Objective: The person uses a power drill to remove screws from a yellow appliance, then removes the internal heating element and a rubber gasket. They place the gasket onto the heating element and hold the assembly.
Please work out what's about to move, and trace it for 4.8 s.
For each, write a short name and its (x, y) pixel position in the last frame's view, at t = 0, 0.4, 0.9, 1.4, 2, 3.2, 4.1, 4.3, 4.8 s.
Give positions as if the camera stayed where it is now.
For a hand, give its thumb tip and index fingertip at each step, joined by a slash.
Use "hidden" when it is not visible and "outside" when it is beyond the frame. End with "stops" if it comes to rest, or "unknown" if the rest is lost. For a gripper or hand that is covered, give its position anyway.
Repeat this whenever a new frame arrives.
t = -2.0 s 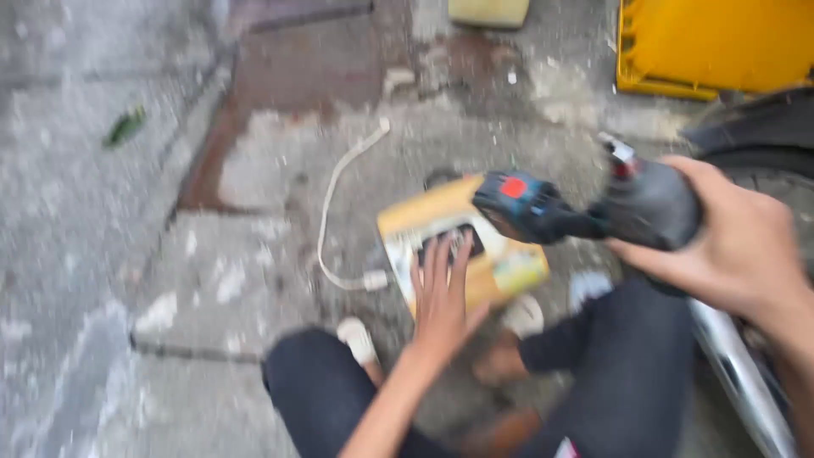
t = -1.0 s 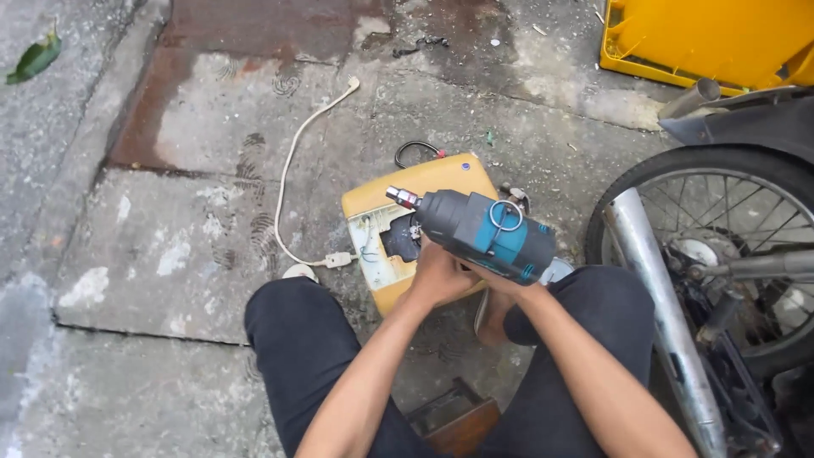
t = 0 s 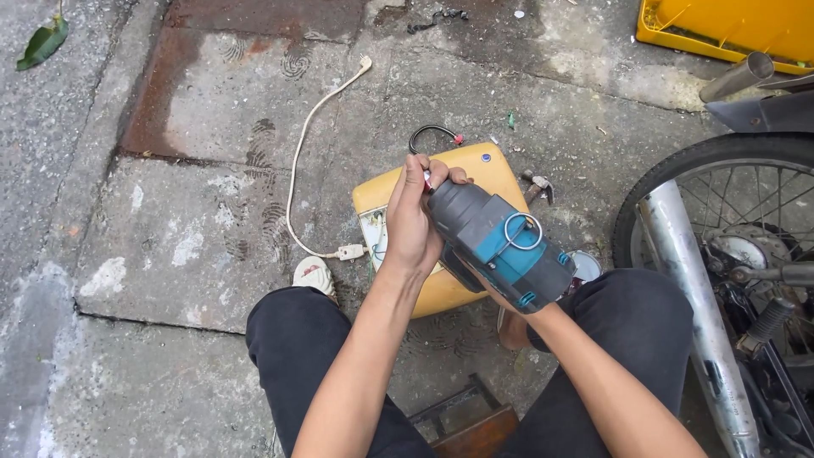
teal and grey cordless drill: (496, 244) (495, 247) (494, 244) (497, 194) (476, 204) (477, 208) (480, 201) (474, 206) (473, 213)
left hand: (406, 158)/(428, 167) (408, 159)/(428, 168) (404, 162)/(424, 169) (439, 188)/(450, 183) (429, 216)/(449, 212) (432, 219)/(430, 224) (437, 219)/(440, 221) (432, 222)/(438, 222) (428, 224)/(437, 221)
right hand: (500, 262)/(495, 225) (505, 254)/(500, 219) (517, 232)/(514, 202) (486, 194)/(482, 167) (484, 237)/(487, 219) (494, 236)/(497, 225) (493, 234)/(504, 220) (495, 237)/(501, 220) (495, 242)/(498, 230)

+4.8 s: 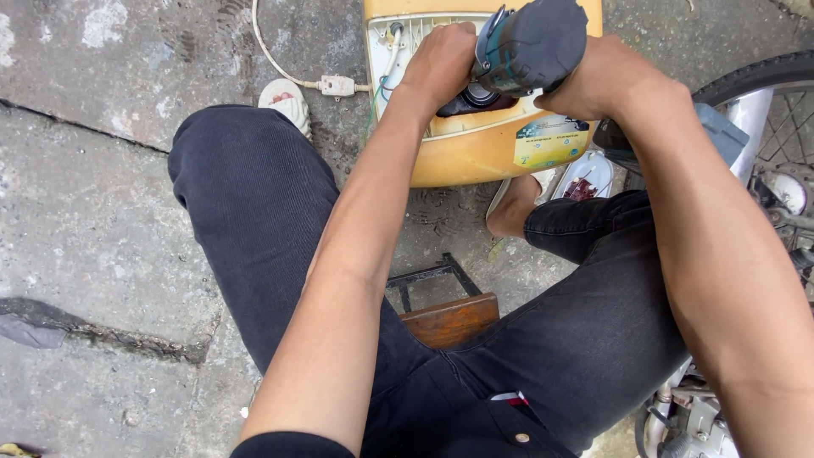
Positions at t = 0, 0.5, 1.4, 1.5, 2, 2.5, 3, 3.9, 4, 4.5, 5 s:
teal and grey cordless drill: (532, 48) (534, 45) (533, 45) (533, 41) (532, 42) (558, 53) (590, 38) (720, 80) (715, 85) (692, 82) (702, 83)
metal heating element: (481, 93) (478, 98) (480, 93) (479, 92) (477, 92) (478, 86) (480, 81) (483, 78) (485, 72) (494, 67) (495, 67)
left hand: (450, 59)/(463, 57) (454, 58)/(467, 61) (454, 60)/(465, 61) (452, 60)/(463, 60) (456, 58)/(464, 61) (449, 55)/(465, 59) (447, 53)/(460, 63) (477, 52)/(472, 55) (479, 53)/(474, 56) (483, 52)/(483, 53) (486, 52)/(485, 53)
right hand: (550, 99)/(554, 85) (538, 103)/(557, 79) (545, 103)/(555, 79) (543, 101)/(555, 76) (547, 100)/(552, 71) (554, 105)/(553, 63) (578, 99)/(571, 60) (672, 69)/(706, 69) (676, 70)/(692, 81) (667, 70)/(684, 82) (666, 67)/(670, 84)

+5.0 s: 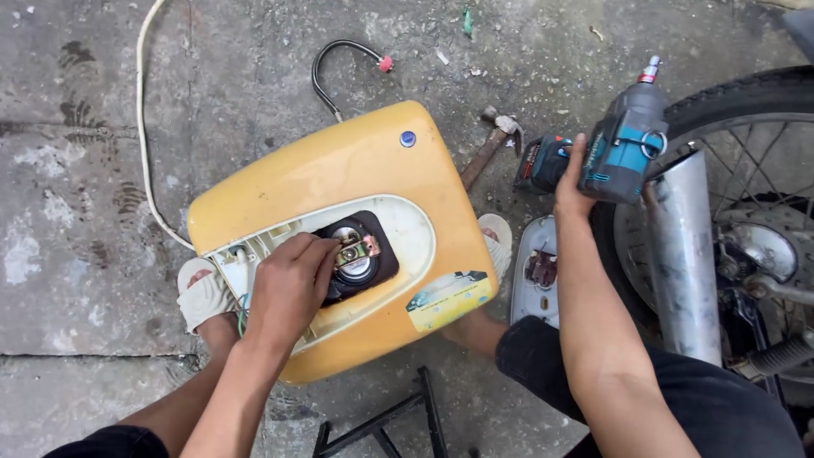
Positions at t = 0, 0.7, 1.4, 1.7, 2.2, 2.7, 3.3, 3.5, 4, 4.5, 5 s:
teal and grey cordless drill: (618, 148) (601, 178) stops
small metal clamp bracket: (356, 251) (356, 251) (356, 251) (356, 251) (356, 251) (347, 249) (343, 250) (345, 249) (348, 272) (659, 291) (551, 308)
left hand: (335, 249)/(336, 246) (326, 247)/(319, 247) (327, 248)/(321, 251) (328, 245)/(322, 246) (325, 248)/(320, 248) (326, 244)/(321, 245) (313, 242)/(320, 245) (312, 244)/(321, 247) (322, 246)/(324, 251) (322, 251)/(316, 258) (326, 261)/(331, 259)
right hand: (574, 137)/(589, 145) (469, 258)/(490, 254) (341, 265)/(350, 259) (346, 271)/(353, 262) (387, 353)/(394, 329) (363, 275)/(347, 254) (353, 270)/(343, 249) (351, 268)/(343, 250) (364, 288)/(350, 266) (692, 331)/(669, 288) (556, 323)/(553, 307)

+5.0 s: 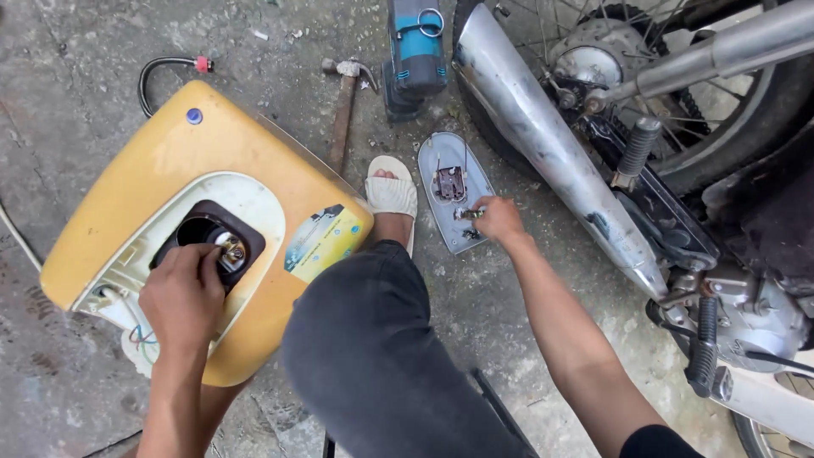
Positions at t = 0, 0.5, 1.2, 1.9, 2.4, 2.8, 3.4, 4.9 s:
small metal clamp bracket: (471, 212) (473, 235) (476, 238) (475, 238) (474, 244) (475, 245) hidden hidden
left hand: (210, 255)/(216, 252) (209, 259)/(212, 258) (209, 259)/(212, 261) (208, 261)/(212, 262) (208, 263)/(212, 263) (212, 259)/(214, 258) (212, 256)/(207, 257) (199, 262)/(203, 266)
right hand: (478, 223)/(473, 211) (491, 237)/(476, 229) (503, 228)/(494, 227) (503, 232)/(493, 227) (484, 240)/(479, 241) (492, 231)/(486, 228) (563, 241)/(565, 230) (222, 250)/(216, 246)

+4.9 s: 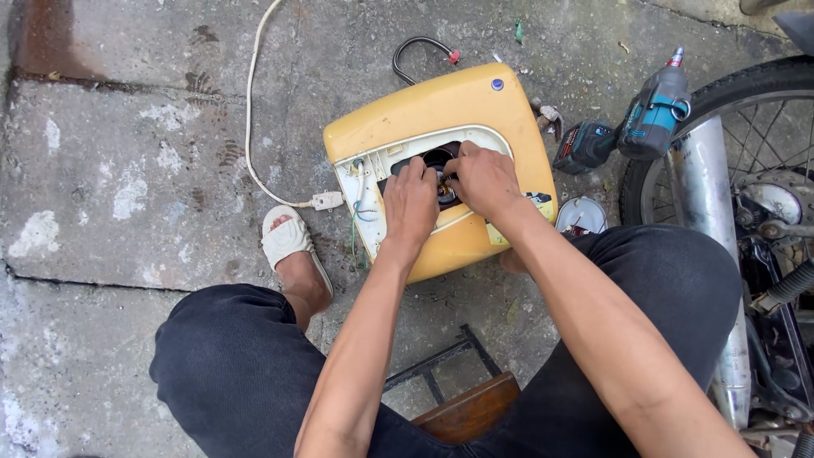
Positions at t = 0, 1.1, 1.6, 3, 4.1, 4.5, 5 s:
black rubber gasket ring: (443, 193) (440, 176) (433, 183) (437, 185) (441, 143) (551, 163) (516, 165)
left hand: (427, 181)/(429, 186) (425, 177)/(425, 173) (422, 166)/(432, 170) (434, 172)/(436, 174) stops
right hand: (455, 181)/(449, 176) (447, 185)/(449, 181) (448, 185)/(448, 184) (450, 196)/(448, 185) (453, 153)/(462, 142) (557, 130)/(547, 111) (523, 137)/(515, 109)

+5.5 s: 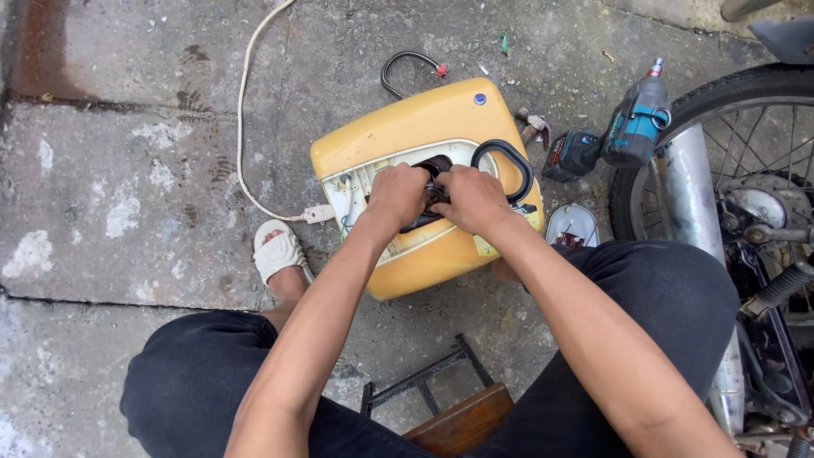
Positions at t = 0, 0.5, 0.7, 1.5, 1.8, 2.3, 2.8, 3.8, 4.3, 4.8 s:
left hand: (419, 192)/(417, 190) (421, 177)/(422, 177) (423, 185)/(424, 180) (432, 194)/(430, 196) (431, 195)/(427, 197) (419, 189)/(417, 190) (422, 191)/(419, 185) (419, 197)/(419, 191) (421, 194)/(424, 192) (387, 177)/(391, 170)
right hand: (438, 205)/(438, 188) (444, 204)/(441, 192) (441, 201)/(441, 195) (466, 199)/(462, 197) (466, 200)/(462, 198) (465, 200)/(464, 199) (465, 200)/(464, 200) (456, 198)/(455, 194) (452, 193)/(453, 192) (437, 199)/(439, 195)

